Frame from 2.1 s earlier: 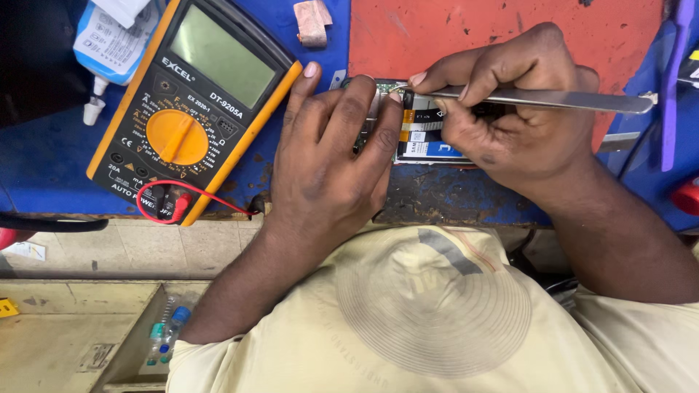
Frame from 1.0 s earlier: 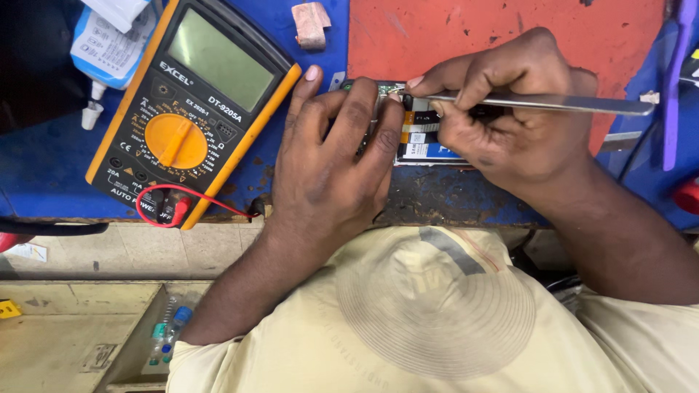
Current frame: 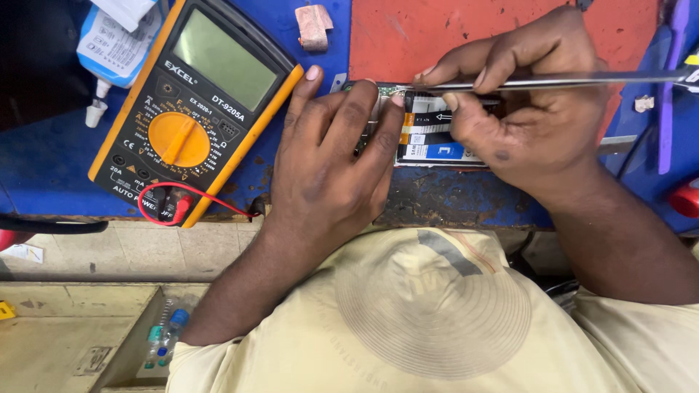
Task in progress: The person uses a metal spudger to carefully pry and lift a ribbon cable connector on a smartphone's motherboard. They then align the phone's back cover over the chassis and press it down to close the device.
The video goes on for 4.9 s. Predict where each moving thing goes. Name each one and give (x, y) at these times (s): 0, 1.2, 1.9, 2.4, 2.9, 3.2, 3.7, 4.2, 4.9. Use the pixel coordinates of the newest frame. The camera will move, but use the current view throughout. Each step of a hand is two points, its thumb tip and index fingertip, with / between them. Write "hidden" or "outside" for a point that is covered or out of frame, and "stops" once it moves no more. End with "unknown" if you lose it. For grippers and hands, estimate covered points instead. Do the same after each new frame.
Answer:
metal tweezers: (541, 82) (526, 92) (516, 100) (596, 33) (527, 125) (559, 137) (517, 149) (460, 161) (673, 53)
right hand: (457, 88)/(500, 67) (444, 93)/(480, 76) (426, 99)/(468, 79) (495, 62)/(530, 47) (521, 104)/(515, 77) (558, 105)/(545, 88) (509, 140)/(509, 88) (471, 116)/(443, 91) (552, 58)/(546, 32)

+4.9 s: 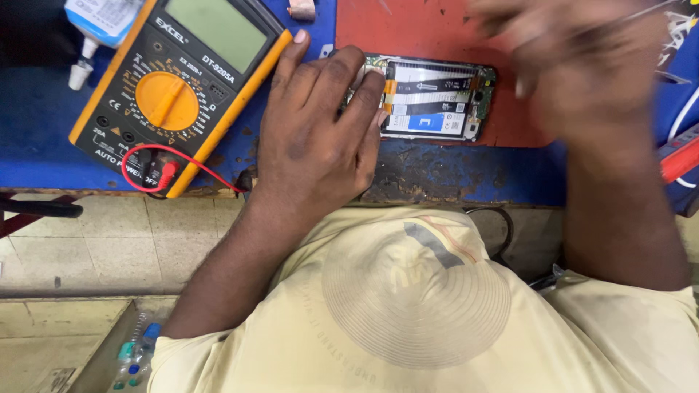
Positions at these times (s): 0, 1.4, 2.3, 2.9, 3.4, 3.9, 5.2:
metal tweezers: (623, 22) (415, 35) (432, 41) (494, 39) (574, 50) (511, 110) (468, 125)
left hand: (373, 117)/(372, 80) (366, 114)/(377, 65) stops
right hand: (522, 33)/(516, 9) (431, 5)/(427, 15) (431, 12)/(434, 20) (505, 7)/(505, 19) (532, 59)/(565, 84) (493, 86)/(494, 70) (482, 101)/(476, 71)

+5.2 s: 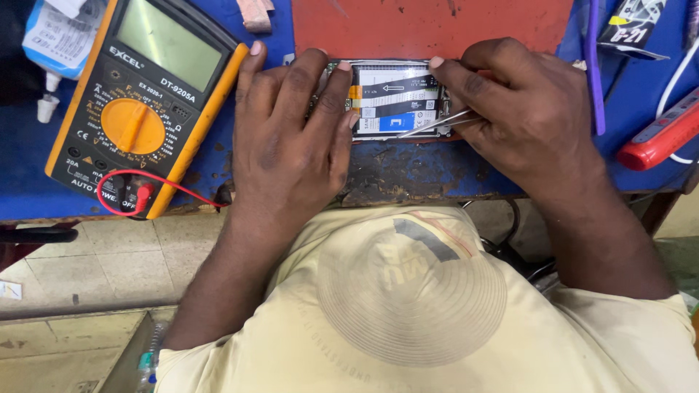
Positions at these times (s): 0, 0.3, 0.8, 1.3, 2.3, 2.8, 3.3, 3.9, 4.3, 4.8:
metal tweezers: (439, 124) (434, 125) (429, 123) (422, 125) (383, 121) (375, 119) (402, 104) (401, 104) (436, 27) (464, 23)
thin black antenna cable: (391, 62) (384, 63) (378, 61) (375, 61) hidden hidden hidden hidden (383, 62) (390, 60)
left hand: (342, 118)/(339, 75) (341, 122)/(348, 81) (343, 126)/(348, 92) (342, 124)/(348, 93) (340, 131)/(339, 94) (339, 131)/(338, 95) (338, 128)/(336, 96) (329, 124)/(334, 95) (329, 122)/(335, 92) (332, 117)/(336, 93)
right hand: (452, 99)/(440, 71) (444, 105)/(423, 67) (443, 104)/(415, 69) (444, 108)/(411, 70) (410, 116)/(361, 66) (393, 112)/(356, 68) (412, 96)/(377, 67) (410, 91)/(375, 62) (432, 48)/(415, 37) (439, 48)/(449, 26)

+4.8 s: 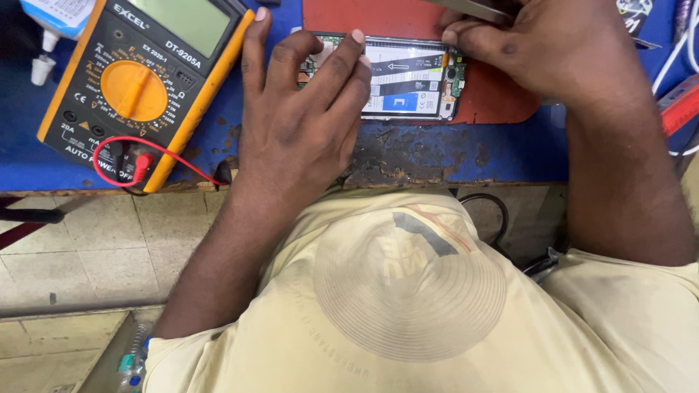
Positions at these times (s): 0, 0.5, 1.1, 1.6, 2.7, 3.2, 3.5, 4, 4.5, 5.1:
metal tweezers: (475, 9) (454, 15) (420, 13) (389, 13) (470, 12) (506, 18) (475, 45) (467, 41) (438, 86) (438, 91)
right hand: (450, 32)/(460, 12) (451, 43)/(465, 9) (434, 40)/(435, 8) (400, 34)/outside outside (434, 44)/(448, 28) (414, 47)/(422, 39) (414, 50)/(417, 41) (395, 72)/(390, 77) (393, 75)/(390, 81)

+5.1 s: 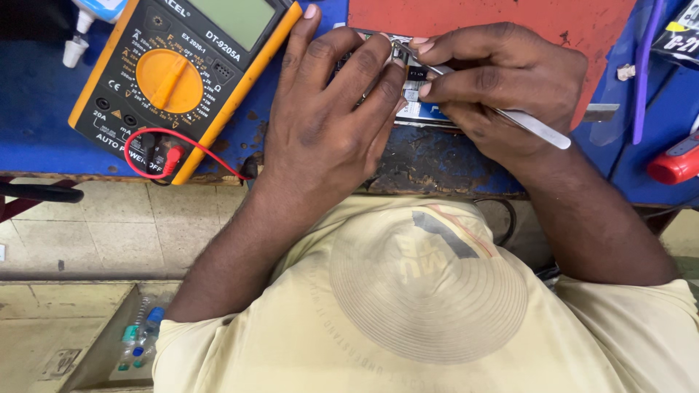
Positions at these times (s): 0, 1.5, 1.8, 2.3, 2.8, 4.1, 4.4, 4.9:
metal tweezers: (483, 100) (484, 103) (482, 100) (547, 24) (522, 19) (534, 23) (502, 66) (488, 122)
right hand: (434, 77)/(431, 86) (432, 84)/(429, 90) (438, 77)/(432, 85) (462, 49)/(482, 33) (457, 39)/(474, 30) (463, 40)/(474, 36) (452, 59)/(457, 59) (426, 87)/(430, 87)

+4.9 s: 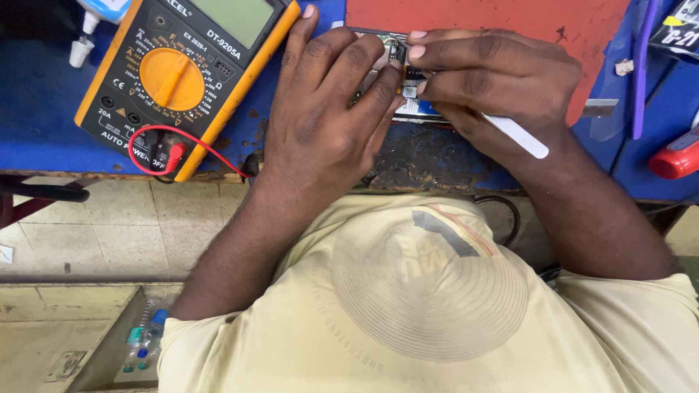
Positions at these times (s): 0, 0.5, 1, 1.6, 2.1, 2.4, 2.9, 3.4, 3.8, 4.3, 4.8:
metal tweezers: (486, 116) (557, 41) (562, 66) (483, 103) (443, 101) (468, 90) (429, 87) (433, 89) (406, 93) (398, 87) (452, 64)
thin black antenna cable: hidden (434, 25) (434, 25) (428, 39) hidden hidden hidden hidden hidden hidden hidden
right hand: (425, 83)/(428, 82) (474, 29)/(483, 35) (525, 54)/(522, 42) (481, 73)/(460, 50) (449, 68)/(428, 46) (454, 55)/(438, 45) (437, 68)/(425, 54) (432, 67)/(423, 52) (426, 64)/(416, 51) (421, 71)/(404, 44) (453, 64)/(431, 44)

